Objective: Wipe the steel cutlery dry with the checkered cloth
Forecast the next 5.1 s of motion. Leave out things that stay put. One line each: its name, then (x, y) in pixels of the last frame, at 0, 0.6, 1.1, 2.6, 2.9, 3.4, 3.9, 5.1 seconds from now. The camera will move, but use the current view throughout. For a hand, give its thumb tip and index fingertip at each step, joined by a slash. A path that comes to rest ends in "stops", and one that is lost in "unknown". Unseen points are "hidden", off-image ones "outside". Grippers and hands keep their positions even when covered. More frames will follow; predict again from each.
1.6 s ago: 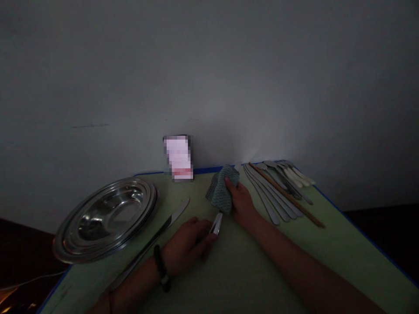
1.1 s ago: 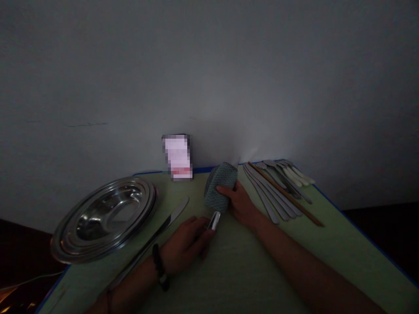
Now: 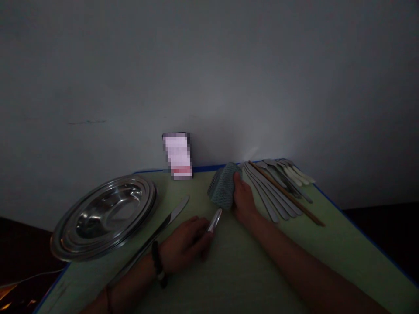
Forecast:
blue-green checkered cloth: (223, 186) (212, 192) (209, 187) hidden (221, 181) (228, 180) (214, 193) (209, 192)
steel table knife: (220, 209) (210, 202) (209, 200) (218, 204) (217, 204) (221, 205) (212, 206) (211, 202)
left hand: (213, 233)/(207, 246) (211, 216)/(211, 225) (200, 207)/(201, 223) (214, 228)/(204, 235) (215, 230)/(205, 236) (207, 240)/(200, 247) (210, 227)/(206, 235) (208, 213)/(201, 236)
right hand: (235, 173)/(227, 179) (223, 180)/(217, 181) (216, 184)/(214, 181) unknown

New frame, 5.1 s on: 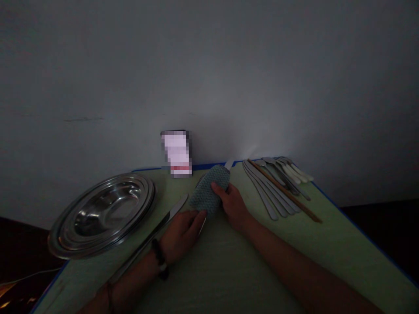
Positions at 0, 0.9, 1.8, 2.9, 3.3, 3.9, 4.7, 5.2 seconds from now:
blue-green checkered cloth: (208, 190) (211, 186) (208, 186) (213, 187) (213, 186) (217, 185) (222, 180) (232, 179)
steel table knife: (210, 200) (211, 202) (208, 197) (211, 206) (210, 206) (212, 201) (213, 194) (221, 197)
left hand: (206, 211)/(200, 233) (208, 218)/(204, 238) (205, 215)/(202, 235) (212, 226)/(202, 236) (213, 227)/(203, 236) (209, 221)/(205, 231) (205, 216)/(211, 197) (207, 222)/(214, 203)
right hand: (212, 183)/(210, 184) (208, 190)/(212, 182) (200, 199)/(207, 184) (211, 184)/(210, 187) (210, 184)/(208, 187) (217, 181)/(214, 184) (225, 175)/(222, 174) (244, 167)/(231, 166)

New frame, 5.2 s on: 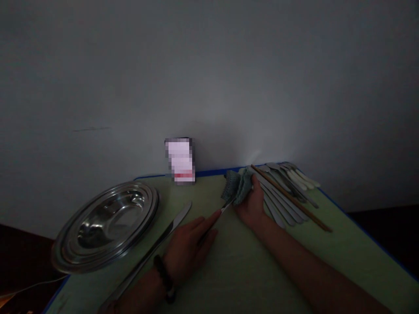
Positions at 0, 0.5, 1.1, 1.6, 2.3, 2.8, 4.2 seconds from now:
blue-green checkered cloth: (238, 186) (226, 190) (233, 187) (220, 193) (224, 194) (225, 184) (228, 231)
steel table knife: (227, 205) (217, 203) (220, 206) (212, 207) (216, 207) (229, 196) (220, 228)
left hand: (213, 231)/(220, 211) (209, 221)/(216, 209) (210, 223)/(219, 217) (210, 221)/(215, 220) (211, 224)/(213, 236) (206, 219)/(209, 230) (195, 221)/(197, 242)
right hand: (249, 173)/(236, 172) (227, 180)/(222, 184) (237, 174)/(230, 177) (219, 191)/(214, 194) (226, 185)/(220, 191) (217, 192)/(220, 200) (221, 236)/(232, 236)

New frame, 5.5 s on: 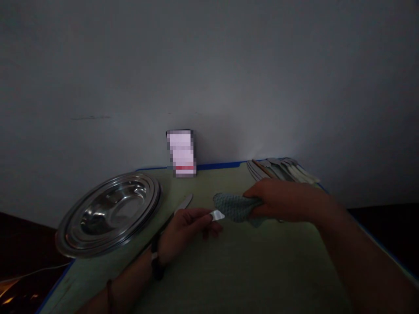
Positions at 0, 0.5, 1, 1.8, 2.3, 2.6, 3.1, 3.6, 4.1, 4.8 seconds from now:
blue-green checkered cloth: (238, 208) (223, 217) (267, 204) (235, 228) (249, 230) (248, 227) (247, 244) (285, 215) (272, 217) (271, 220)
steel table knife: (242, 215) (253, 213) (252, 203) (247, 213) (243, 219) (238, 214) (256, 214) (247, 202) (233, 205) (231, 204)
left hand: (215, 218)/(220, 225) (217, 221)/(216, 241) (207, 208)/(209, 209) (210, 222)/(211, 233) (208, 217)/(205, 240) (200, 209)/(202, 232) (216, 229)/(212, 256) (194, 203)/(191, 230) (194, 201)/(199, 215) (196, 199)/(200, 221)
right hand: (253, 213)/(254, 216) (239, 232)/(237, 224) (270, 212)/(280, 220) (222, 230)/(232, 229) (236, 230)/(228, 218) (232, 224)/(229, 211) (222, 230)/(228, 230) (258, 201)/(263, 208) (249, 202)/(255, 207) (249, 207)/(251, 210)

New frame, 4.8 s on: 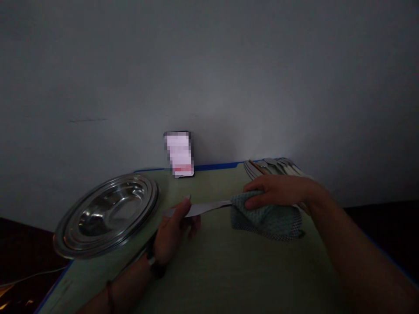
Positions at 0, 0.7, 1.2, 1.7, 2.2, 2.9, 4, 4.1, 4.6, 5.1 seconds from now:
blue-green checkered cloth: (264, 218) (248, 228) (269, 207) (233, 232) stops
steel table knife: (228, 203) (214, 206) (195, 199) (181, 194) (228, 188) (266, 174) (264, 190) (264, 189) (260, 187) (259, 188)
left hand: (193, 199)/(197, 221) (205, 207)/(210, 203) (189, 200)/(198, 195) (182, 194)/(190, 192) (208, 212)/(211, 201) (203, 221)/(223, 214) stops
right hand: (244, 206)/(247, 210) (230, 217)/(234, 217) (249, 196)/(254, 201) (236, 206)/(237, 205) (233, 191)/(232, 195) (269, 179)/(267, 184) (267, 188)/(271, 191) (264, 189)/(270, 193) (256, 192)/(265, 195) (253, 192)/(263, 196)

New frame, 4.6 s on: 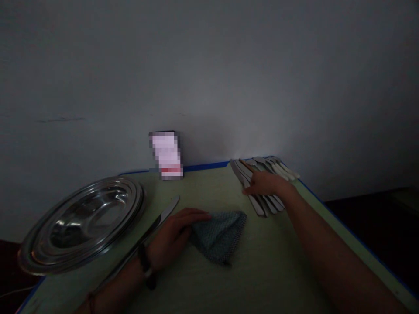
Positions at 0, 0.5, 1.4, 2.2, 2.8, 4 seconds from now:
blue-green checkered cloth: (220, 235) (220, 235) (197, 206) (199, 200) (228, 173) (207, 183)
steel table knife: (247, 188) (246, 188) (247, 202) stops
steel table knife: (145, 239) (145, 239) (150, 242) (161, 227) (168, 219) (193, 207)
left hand: (191, 227)/(212, 220) (192, 227)/(212, 219) (182, 229)/(187, 210) (153, 248)/(173, 224) (167, 229)/(175, 221) (199, 208)/(204, 209)
right hand: (245, 191)/(254, 194) (242, 191)/(253, 195) (208, 201)/(205, 199) (213, 196)/(208, 188) (233, 179)/(228, 178) (225, 187)/(202, 187)

